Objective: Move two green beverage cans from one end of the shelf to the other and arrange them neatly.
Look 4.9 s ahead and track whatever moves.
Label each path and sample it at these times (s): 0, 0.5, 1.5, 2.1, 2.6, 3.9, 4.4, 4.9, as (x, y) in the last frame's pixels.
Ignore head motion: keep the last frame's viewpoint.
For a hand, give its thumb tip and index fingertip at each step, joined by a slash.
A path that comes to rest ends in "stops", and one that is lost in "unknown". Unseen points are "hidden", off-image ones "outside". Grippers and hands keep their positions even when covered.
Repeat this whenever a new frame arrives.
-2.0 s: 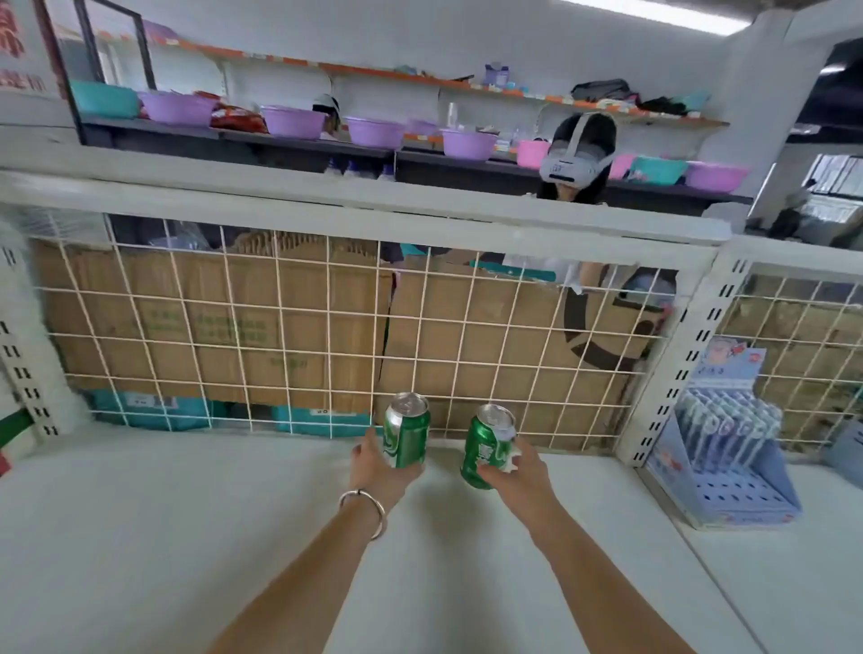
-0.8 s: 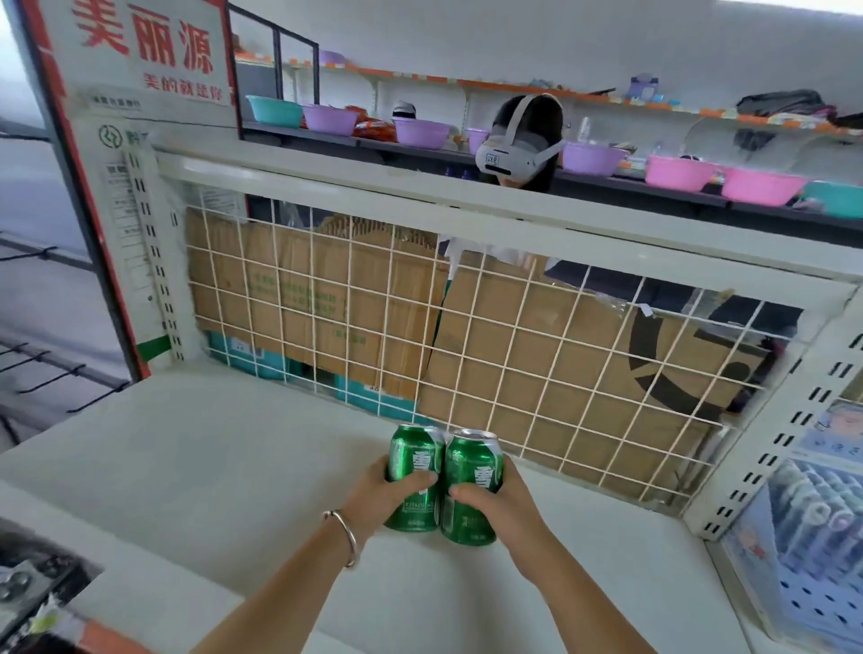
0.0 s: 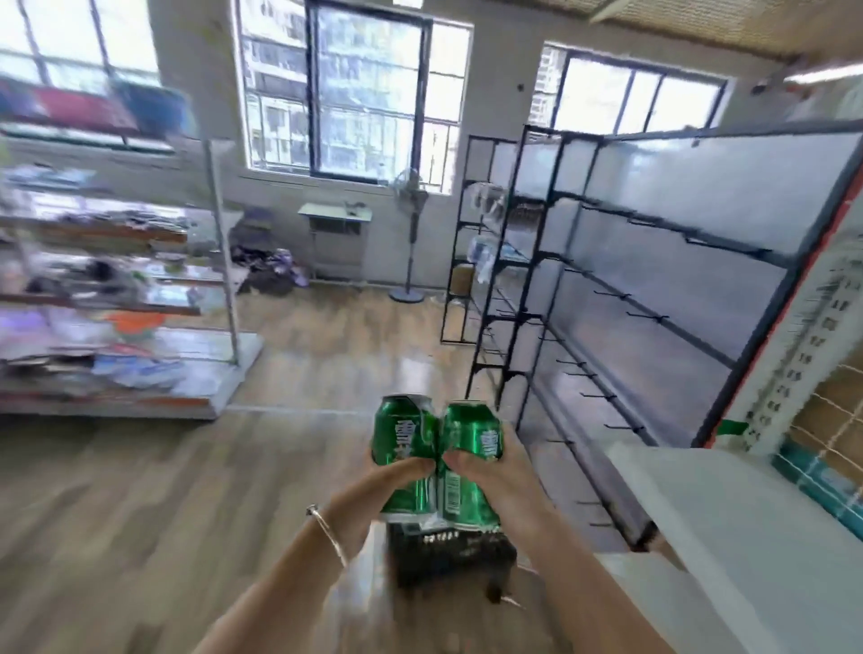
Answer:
green beverage can: (405, 457) outside hidden hidden hidden hidden hidden hidden
green beverage can: (471, 464) outside hidden hidden hidden hidden hidden hidden
left hand: (440, 470)/(436, 453) outside unknown
right hand: (443, 463)/(453, 428) outside unknown

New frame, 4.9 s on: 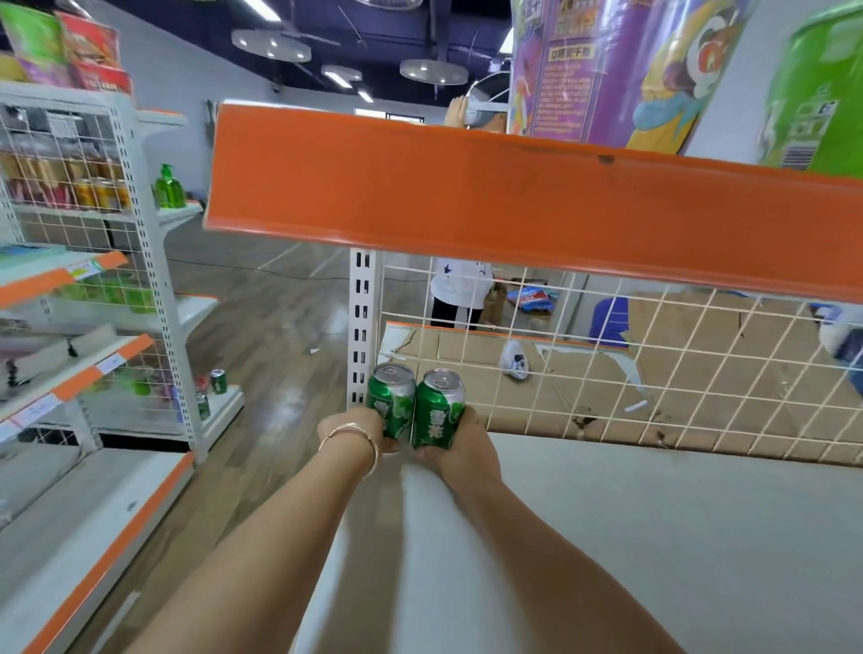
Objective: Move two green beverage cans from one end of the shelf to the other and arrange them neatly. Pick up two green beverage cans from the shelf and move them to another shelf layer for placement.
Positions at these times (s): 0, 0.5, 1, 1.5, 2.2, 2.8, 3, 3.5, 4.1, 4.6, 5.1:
left hand: (410, 438)/(378, 432) (406, 429)/(374, 429) (529, 439)/(498, 434) outside outside outside outside outside outside outside outside
right hand: (406, 453)/(445, 418) (414, 439)/(449, 413) (517, 456)/(552, 406) outside unknown

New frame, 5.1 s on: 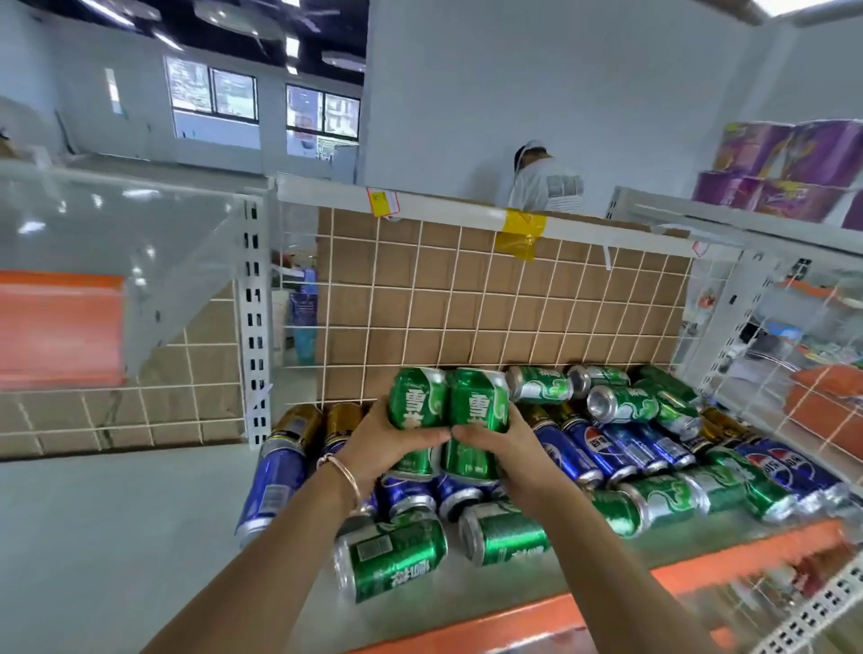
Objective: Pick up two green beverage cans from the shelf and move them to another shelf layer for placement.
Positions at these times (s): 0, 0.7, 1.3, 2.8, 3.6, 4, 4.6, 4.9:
green beverage can: (415, 422) outside hidden outside outside outside outside outside
green beverage can: (476, 425) outside outside outside outside outside outside outside
left hand: (445, 440)/(440, 408) outside unknown
right hand: (450, 440)/(458, 403) outside/(256, 644) unknown

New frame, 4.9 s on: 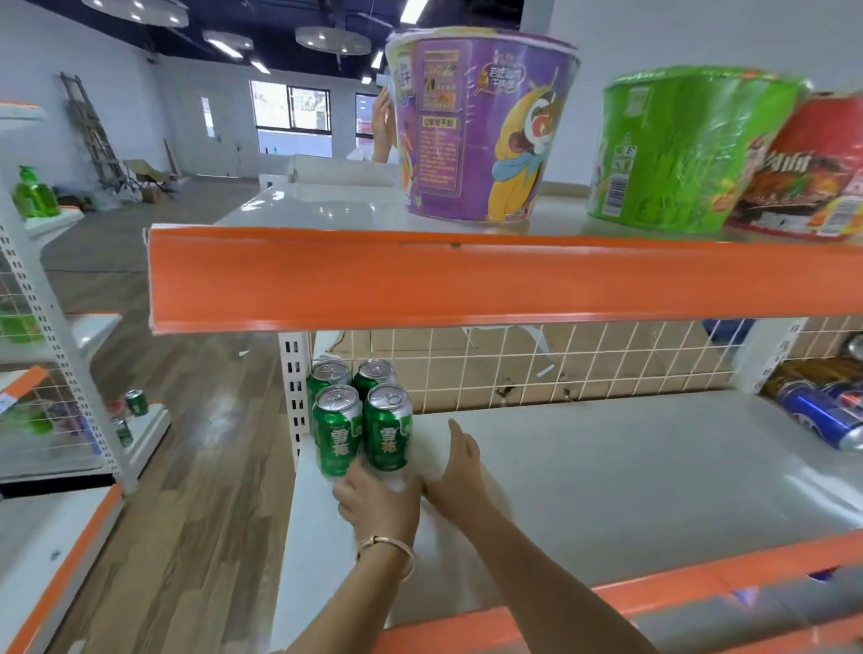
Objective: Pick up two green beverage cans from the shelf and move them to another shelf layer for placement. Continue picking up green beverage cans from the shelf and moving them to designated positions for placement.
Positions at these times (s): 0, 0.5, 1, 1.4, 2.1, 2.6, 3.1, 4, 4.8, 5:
left hand: (414, 478)/(361, 460) (684, 492)/(615, 454) outside outside outside outside outside outside outside outside
right hand: (412, 476)/(453, 421) (654, 498)/(710, 465) outside outside outside outside outside outside outside outside

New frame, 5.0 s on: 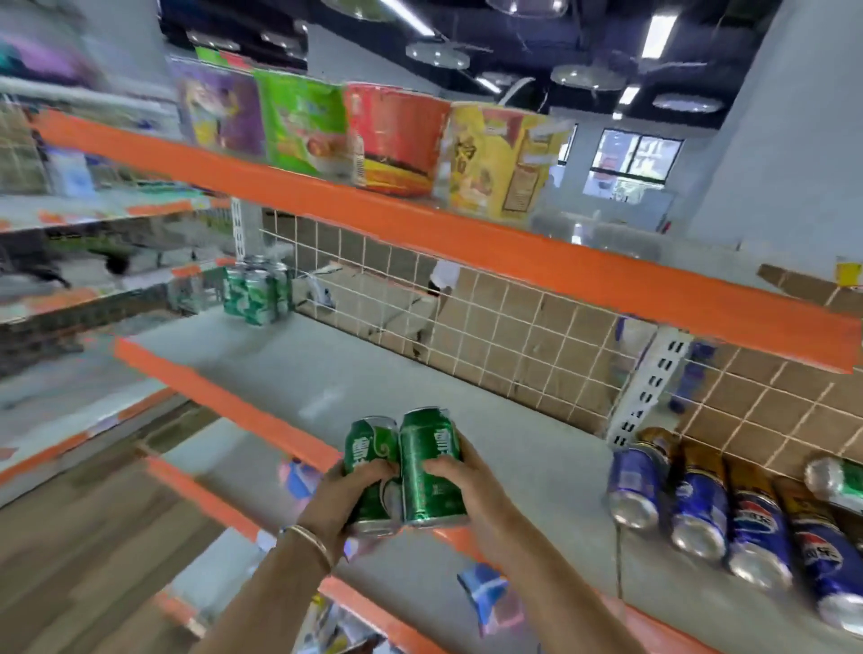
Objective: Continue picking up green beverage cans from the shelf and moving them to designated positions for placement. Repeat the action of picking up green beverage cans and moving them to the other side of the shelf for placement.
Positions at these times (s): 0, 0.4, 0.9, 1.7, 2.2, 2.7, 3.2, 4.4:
green beverage can: (372, 475) (208, 433) (168, 356) (223, 314) (238, 304) (232, 313) (232, 313) hidden
green beverage can: (433, 467) (256, 416) (204, 339) (235, 306) (239, 304) (238, 304) (238, 304) hidden
left hand: (403, 481)/(402, 473) (221, 418)/(228, 417) (175, 341)/(175, 341) (210, 322)/(217, 295) (222, 314)/(224, 282) (223, 324)/(212, 303) (323, 378)/(336, 334) outside/(810, 596)
right hand: (416, 473)/(413, 435) (247, 429)/(246, 406) (188, 353)/(193, 337) (213, 315)/(248, 294) (219, 317)/(252, 294) (219, 320)/(285, 314) (315, 383)/(381, 378) outside

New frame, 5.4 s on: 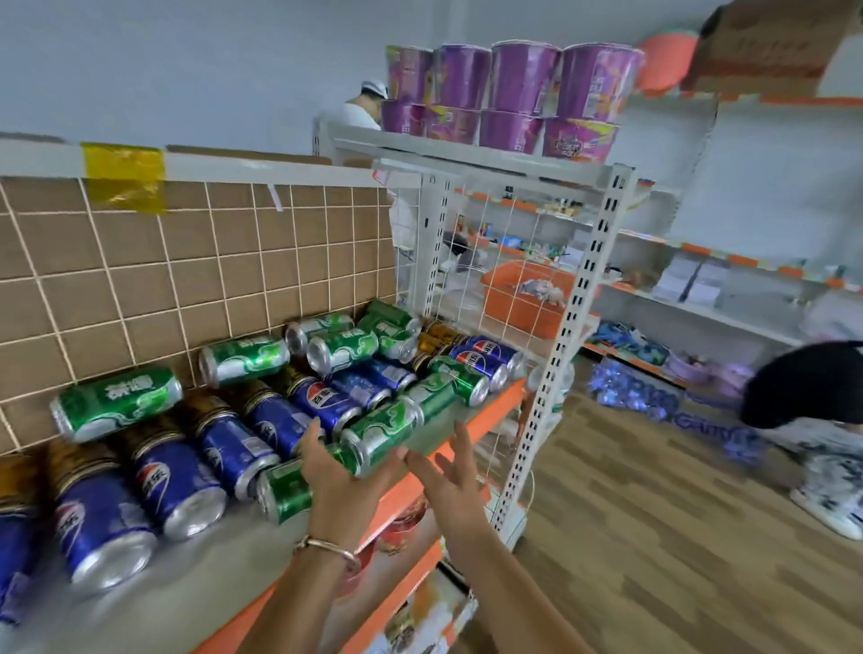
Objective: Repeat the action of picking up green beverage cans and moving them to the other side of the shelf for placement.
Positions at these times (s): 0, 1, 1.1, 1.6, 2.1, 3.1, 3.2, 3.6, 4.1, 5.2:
green beverage can: (343, 351) (351, 341) (349, 346) (352, 340) (378, 323) outside outside hidden hidden hidden
green beverage can: (390, 338) (392, 323) (391, 325) (417, 315) (426, 307) outside outside hidden hidden hidden
left hand: (405, 449)/(318, 411) (360, 355)/(323, 331) (362, 356)/(318, 335) (382, 332)/(338, 345) (397, 310)/(373, 319) outside outside unknown
right hand: (402, 451)/(452, 412) (385, 343)/(411, 333) (382, 344)/(407, 339) (407, 309)/(424, 304) (415, 276)/(397, 290) outside outside unknown

